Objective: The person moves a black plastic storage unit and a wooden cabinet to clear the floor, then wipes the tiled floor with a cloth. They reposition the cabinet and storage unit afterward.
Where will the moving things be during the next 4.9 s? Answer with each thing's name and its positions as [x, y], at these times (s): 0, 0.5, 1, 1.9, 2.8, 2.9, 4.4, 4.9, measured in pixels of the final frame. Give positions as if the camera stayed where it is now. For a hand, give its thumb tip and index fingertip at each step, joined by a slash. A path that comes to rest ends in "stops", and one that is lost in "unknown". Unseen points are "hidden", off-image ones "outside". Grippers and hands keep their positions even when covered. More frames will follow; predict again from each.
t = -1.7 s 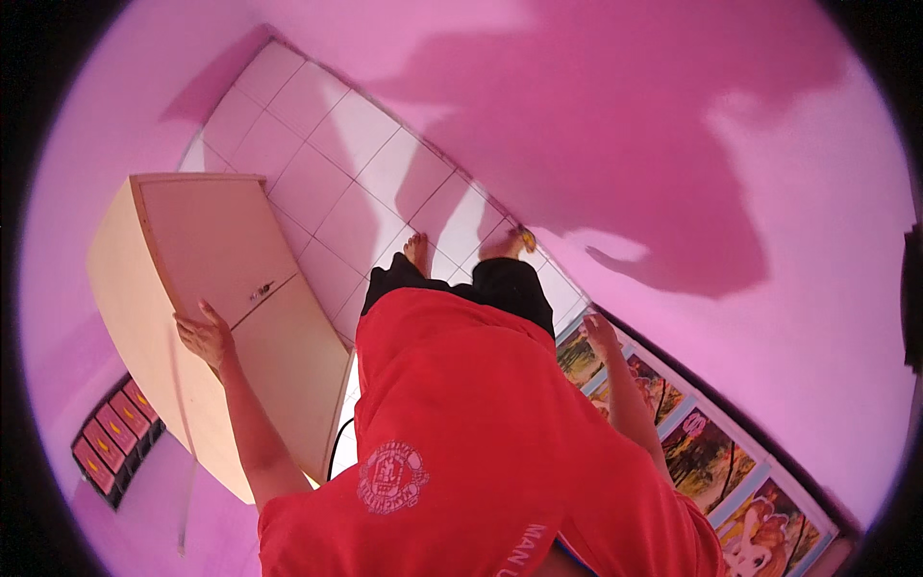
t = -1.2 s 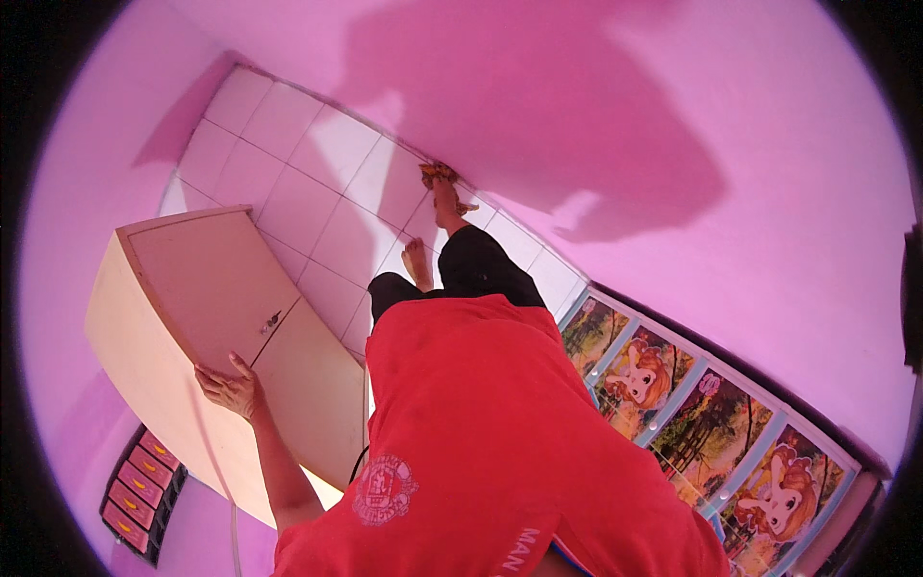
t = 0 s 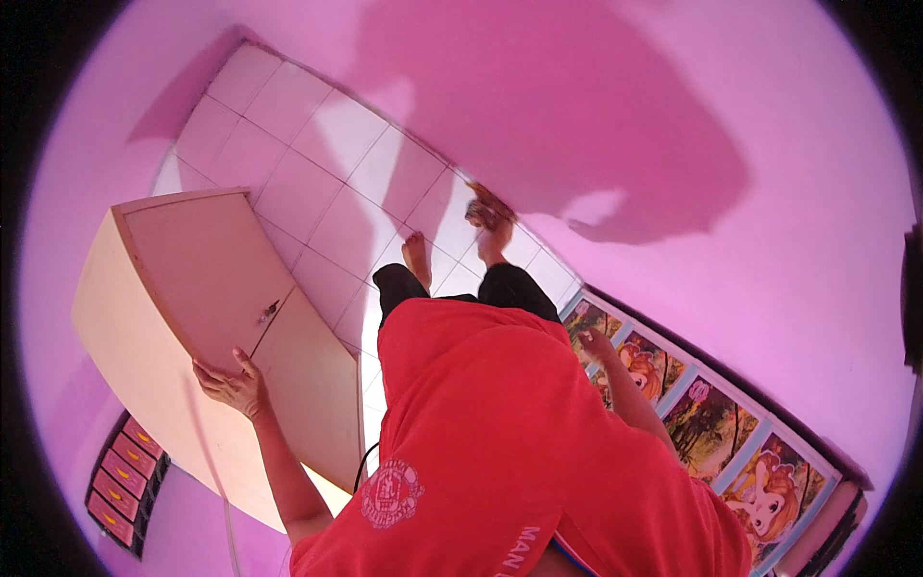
left hand: [233, 348]/[193, 359] [231, 347]/[192, 359] [227, 351]/[191, 361] [225, 349]/[189, 360] [225, 351]/[188, 363] [226, 351]/[188, 362] [532, 258]/[520, 237] [571, 272]/[561, 251]
right hand: [577, 332]/[582, 331] [582, 320]/[584, 321] [582, 321]/[586, 319] [573, 328]/[577, 326] [559, 322]/[560, 322] [558, 324]/[559, 324] [511, 398]/[508, 398] [437, 401]/[436, 401]

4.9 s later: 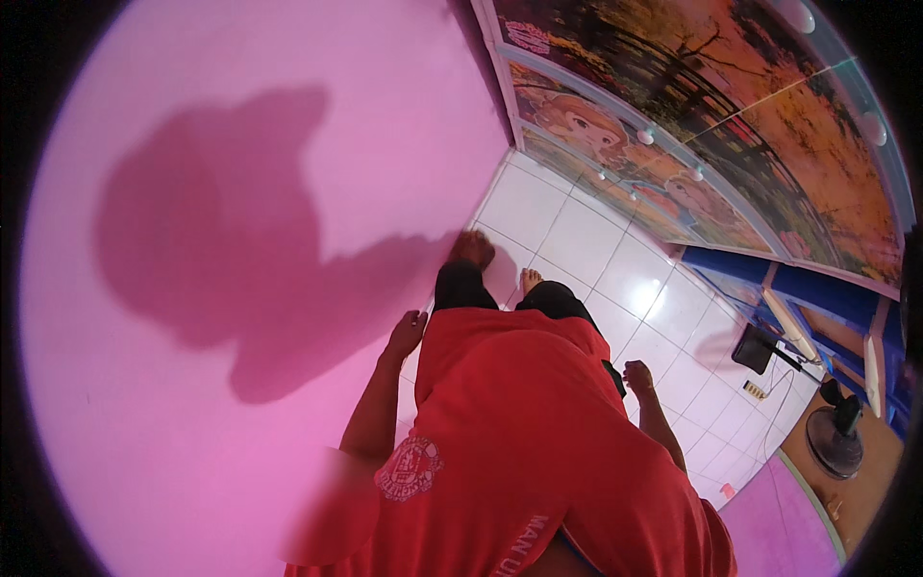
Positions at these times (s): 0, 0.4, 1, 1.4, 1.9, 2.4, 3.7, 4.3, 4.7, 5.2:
left hand: [425, 312]/[417, 311] [434, 321]/[431, 320] [418, 339]/[413, 340] [424, 319]/[419, 323] [442, 363]/[441, 363] [422, 380]/[423, 384] [411, 375]/[416, 380] [429, 422]/[430, 425] [414, 383]/[416, 385] [434, 411]/[437, 414]
right hand: [622, 368]/[624, 367] [636, 323]/[634, 324] [618, 353]/[619, 354] [626, 350]/[625, 347] [637, 297]/[637, 298] [622, 287]/[621, 290] [630, 316]/[632, 321] [609, 255]/[608, 256] [628, 314]/[630, 319] [619, 267]/[617, 266]

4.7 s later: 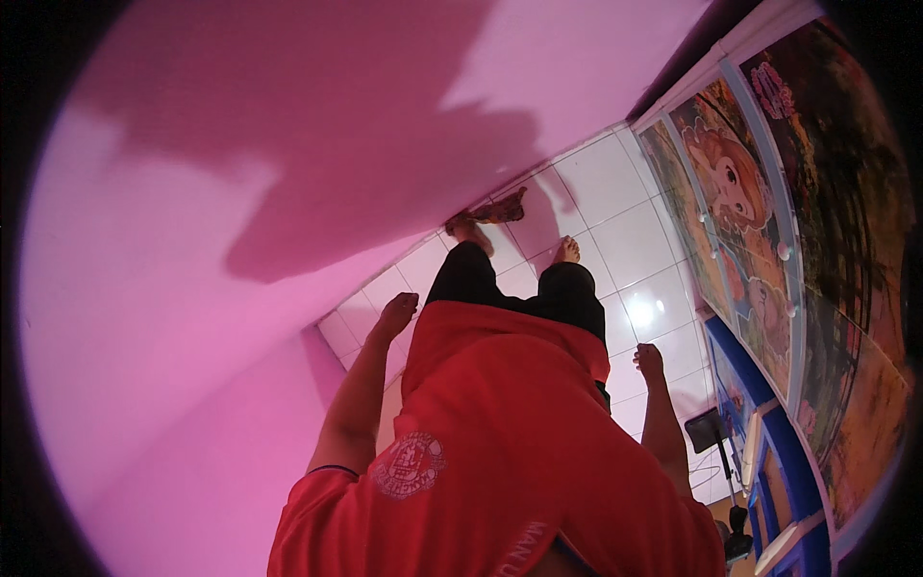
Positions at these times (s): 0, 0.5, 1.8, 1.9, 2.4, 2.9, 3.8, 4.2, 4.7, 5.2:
left hand: [415, 298]/[415, 300] [420, 334]/[420, 335] [473, 259]/[471, 257] [463, 273]/[462, 272] [451, 290]/[446, 290] [491, 253]/[486, 246] [435, 316]/[435, 316] [389, 361]/[387, 360] [349, 461]/[352, 475] [357, 457]/[355, 475]
right hand: [640, 343]/[637, 348] [660, 300]/[659, 298] [660, 328]/[661, 327] [654, 329]/[655, 328] [634, 359]/[634, 357] [652, 337]/[652, 335] [650, 323]/[650, 328] [626, 287]/[632, 291] [552, 293]/[565, 290] [505, 247]/[519, 240]

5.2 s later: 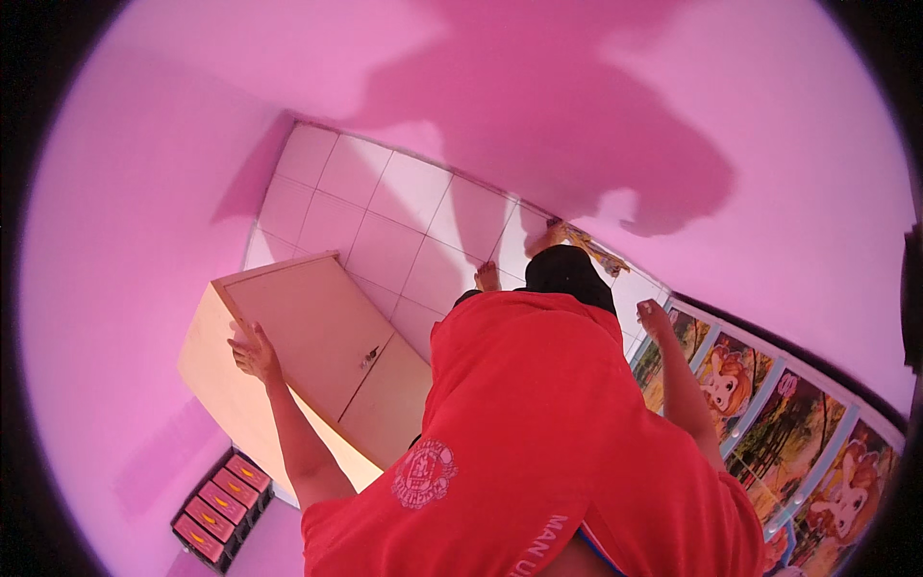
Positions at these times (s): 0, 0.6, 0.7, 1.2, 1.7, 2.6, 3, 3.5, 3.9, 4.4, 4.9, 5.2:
right hand: [638, 305]/[639, 308] [619, 281]/[622, 281] [613, 258]/[614, 259] [573, 230]/[579, 234] [558, 292]/[566, 296] [539, 234]/[547, 240] [542, 245]/[554, 249] [500, 185]/[510, 190] [526, 228]/[537, 235] [522, 184]/[528, 190] [533, 232]/[542, 240] [533, 197]/[542, 205]

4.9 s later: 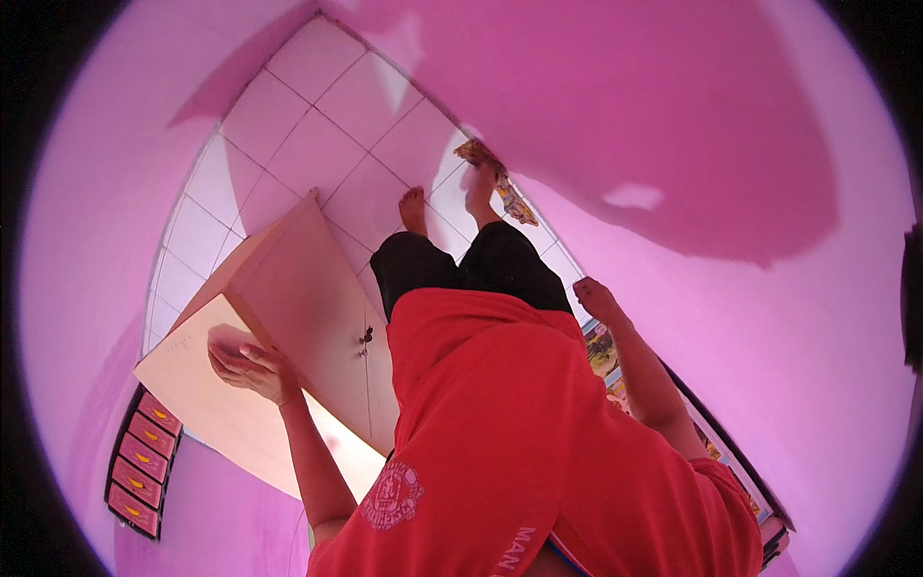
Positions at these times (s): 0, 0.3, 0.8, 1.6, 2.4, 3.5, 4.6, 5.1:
left hand: [244, 343]/[211, 344] [240, 341]/[208, 349] [242, 339]/[208, 350] [248, 343]/[211, 350] [252, 359]/[220, 365] [448, 329]/[438, 330] [484, 394]/[483, 392] [502, 420]/[500, 418]
right hand: [577, 285]/[576, 289] [589, 257]/[588, 259] [589, 236]/[589, 238] [529, 202]/[534, 201] [572, 264]/[573, 263] [574, 413]/[574, 415] [615, 362]/[615, 361] [636, 332]/[636, 333]

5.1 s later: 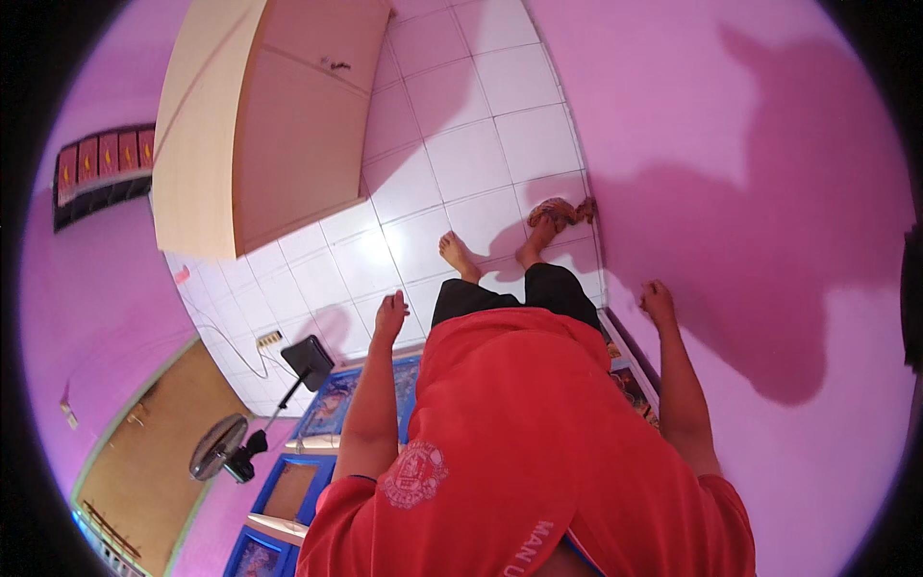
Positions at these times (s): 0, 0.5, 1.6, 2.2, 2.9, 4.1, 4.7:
left hand: [398, 289]/[399, 299] [362, 313]/[370, 319] [217, 255]/[222, 261] [249, 253]/[229, 274] [229, 255]/[234, 276] [324, 344]/[329, 324] [383, 333]/[392, 329]
right hand: [644, 282]/[642, 289] [585, 292]/[590, 295] [588, 190]/[593, 195] [576, 159]/[582, 168] [465, 30]/[478, 33] [224, 239]/[206, 241] [239, 217]/[217, 219]

